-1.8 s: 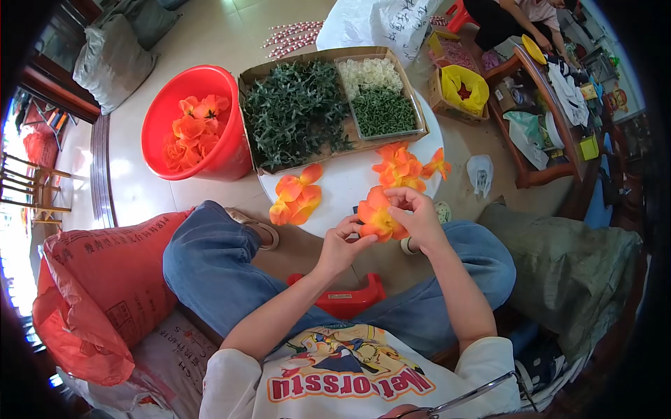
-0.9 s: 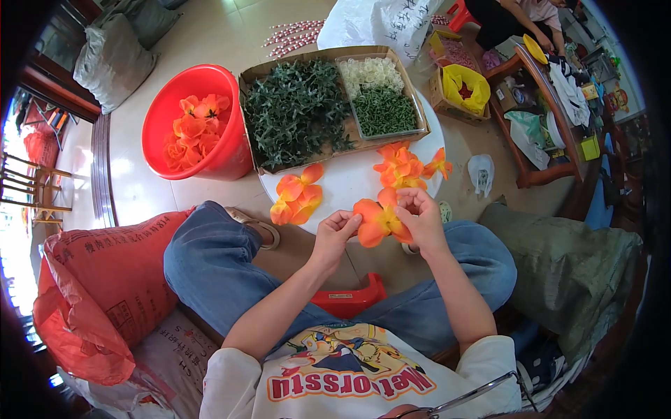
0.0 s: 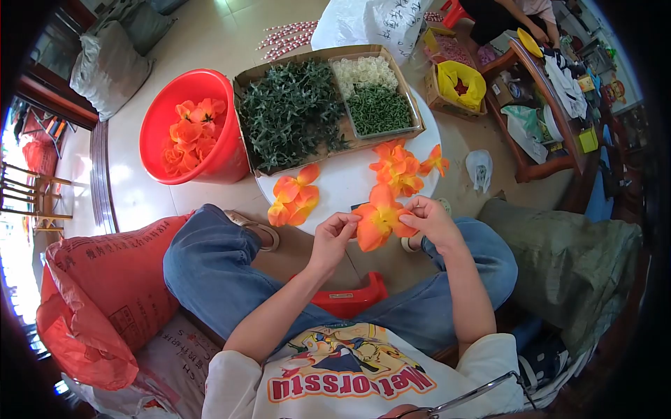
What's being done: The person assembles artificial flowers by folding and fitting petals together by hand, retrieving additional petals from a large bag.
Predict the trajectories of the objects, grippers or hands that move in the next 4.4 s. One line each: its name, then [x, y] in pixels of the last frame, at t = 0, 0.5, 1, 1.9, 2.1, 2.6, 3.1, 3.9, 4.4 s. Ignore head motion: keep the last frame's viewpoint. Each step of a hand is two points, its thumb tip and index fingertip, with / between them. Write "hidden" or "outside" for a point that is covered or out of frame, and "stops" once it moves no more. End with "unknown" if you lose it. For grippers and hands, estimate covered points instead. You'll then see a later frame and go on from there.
green plastic calyx: hidden hidden hidden hidden hidden hidden [308, 136] [383, 215] [380, 222]
left hand: [353, 220]/[358, 219] [353, 221]/[358, 219] [360, 238]/[355, 228] [383, 228]/[383, 218] [383, 225]/[383, 218] [382, 228]/[381, 221] [380, 229]/[379, 221] [375, 228]/[376, 220] [373, 230]/[371, 220]
right hand: [402, 218]/[404, 213] [388, 227]/[391, 220] [387, 226]/[390, 220] [403, 224]/[405, 211] [403, 222]/[400, 214] [395, 169]/[394, 160] [311, 143]/[309, 133] [392, 217]/[391, 211] [389, 225]/[387, 221]

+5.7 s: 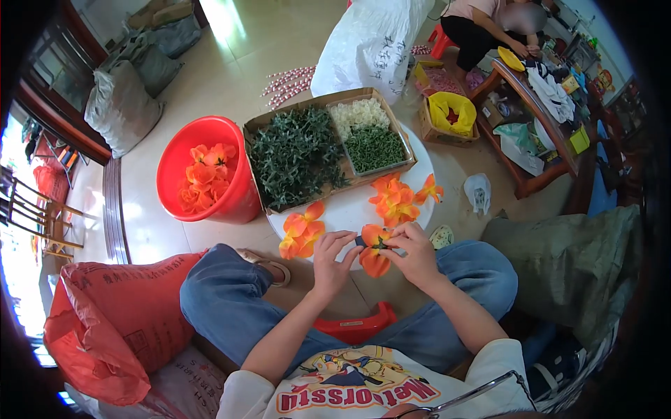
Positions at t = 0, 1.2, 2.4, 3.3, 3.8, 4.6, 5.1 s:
left hand: [359, 250]/[354, 236] [355, 250]/[363, 247] [353, 252]/[349, 244] [357, 258]/[358, 259] [361, 262]/[366, 262] [347, 253]/[343, 234] [346, 251]/[345, 239]
right hand: [386, 251]/[390, 244] [403, 235]/[382, 231] [402, 228]/[382, 226] [396, 242]/[382, 229] [400, 238]/[385, 227] [399, 242]/[376, 234] [393, 245]/[389, 243]

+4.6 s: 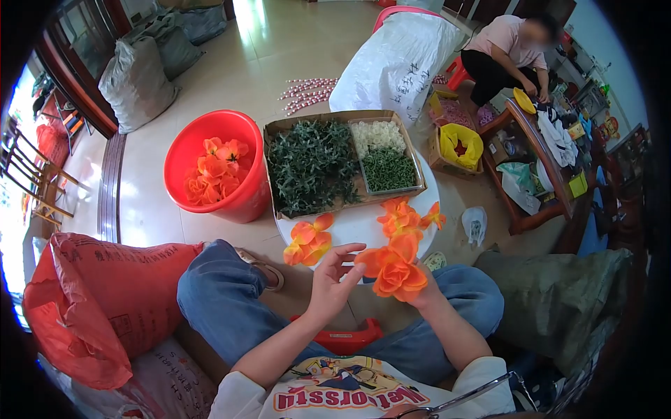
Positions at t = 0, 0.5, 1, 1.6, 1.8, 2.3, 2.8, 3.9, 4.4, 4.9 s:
orange fabric flower: [394, 270] [381, 271] [377, 261] [388, 255] [394, 257] [396, 263] [394, 268] [223, 164] stops
left hand: [363, 266]/[361, 247] [359, 265]/[359, 253] [358, 259]/[355, 254] [363, 277]/[363, 265] [358, 273]/[354, 262] [361, 273]/[365, 269] [367, 274]/[372, 266] [228, 181]/[212, 169] [310, 219]/[308, 195] [357, 284]/[367, 269]
right hand: [410, 261]/[388, 251] [403, 264]/[399, 261] [399, 268]/[400, 261] [400, 259]/[396, 251] [403, 258]/[393, 249] [402, 262]/[395, 246] [403, 257]/[387, 248] [429, 252]/[419, 242] [436, 234]/[439, 225] [445, 199]/[446, 193]

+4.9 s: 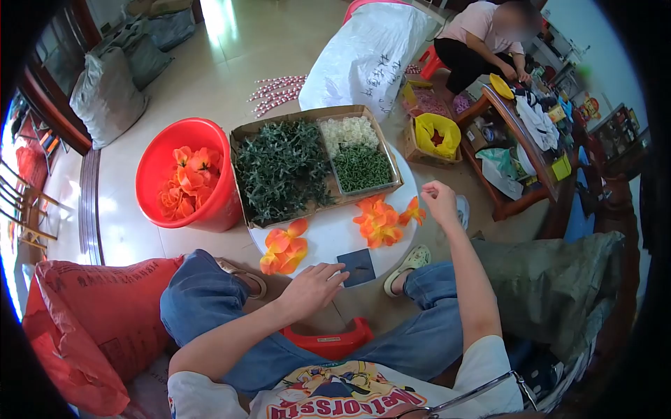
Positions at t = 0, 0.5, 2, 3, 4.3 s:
left hand: [337, 291]/[345, 275] [334, 277]/[340, 267] [342, 296]/[347, 286] [350, 293]/[355, 285] [350, 254]/[351, 244]
right hand: [423, 194]/[424, 188] [372, 175]/[372, 175] [374, 270]/[374, 265] [386, 253]/[391, 245] [406, 214]/[404, 214]

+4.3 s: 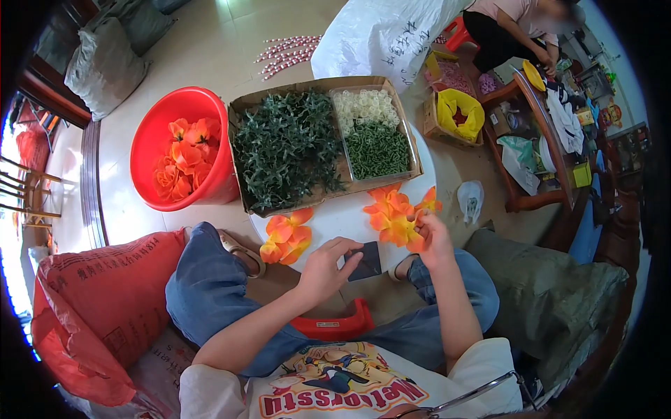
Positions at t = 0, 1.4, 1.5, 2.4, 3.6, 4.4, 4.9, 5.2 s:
small orange petal piece: [428, 202] [428, 202] [428, 202] [428, 202] [428, 202] [414, 205] [408, 201] [418, 197]
left hand: [357, 258]/[359, 247] [353, 252]/[354, 245] [356, 253]/[357, 245] [369, 239]/[358, 216] [364, 242]/[364, 238] [353, 225]/[352, 224] [359, 228]/[360, 223] [361, 228]/[359, 218]
right hand: [423, 216]/[420, 215] [443, 215]/[450, 204] [437, 215]/[443, 205] [386, 239]/[384, 227] [404, 208]/[408, 207] [421, 212]/[421, 207] [424, 203]/[419, 201] [425, 204]/[427, 193]

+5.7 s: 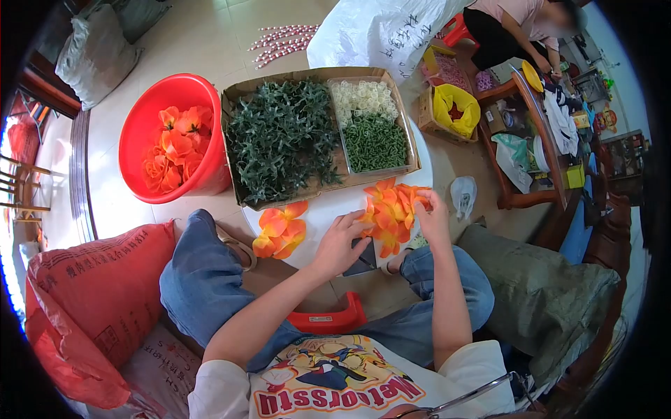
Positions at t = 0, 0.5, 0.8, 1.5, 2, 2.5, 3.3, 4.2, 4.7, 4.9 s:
bunch of orange fabric petals: [387, 216] [382, 215] [381, 211] [385, 198] stops
orange and yellow petal layer: hidden hidden [365, 217] [363, 209] [382, 228] [378, 254] [377, 266] [379, 261] stops
left hand: [367, 241]/[370, 226] [361, 231]/[364, 217] [356, 218]/[358, 206] [349, 211]/[348, 205] [376, 237]/[374, 217] [371, 260]/[373, 248] [367, 271]/[365, 264] [368, 265]/[368, 265] [368, 260]/[367, 258] [367, 256]/[364, 252]
right hand: [416, 202]/[420, 192] [406, 231]/[408, 212] [400, 235]/[398, 221] [363, 229]/[369, 221] [403, 232]/[393, 214] [394, 260]/[391, 249] [383, 268]/[379, 263] [379, 267]/[379, 262] stops

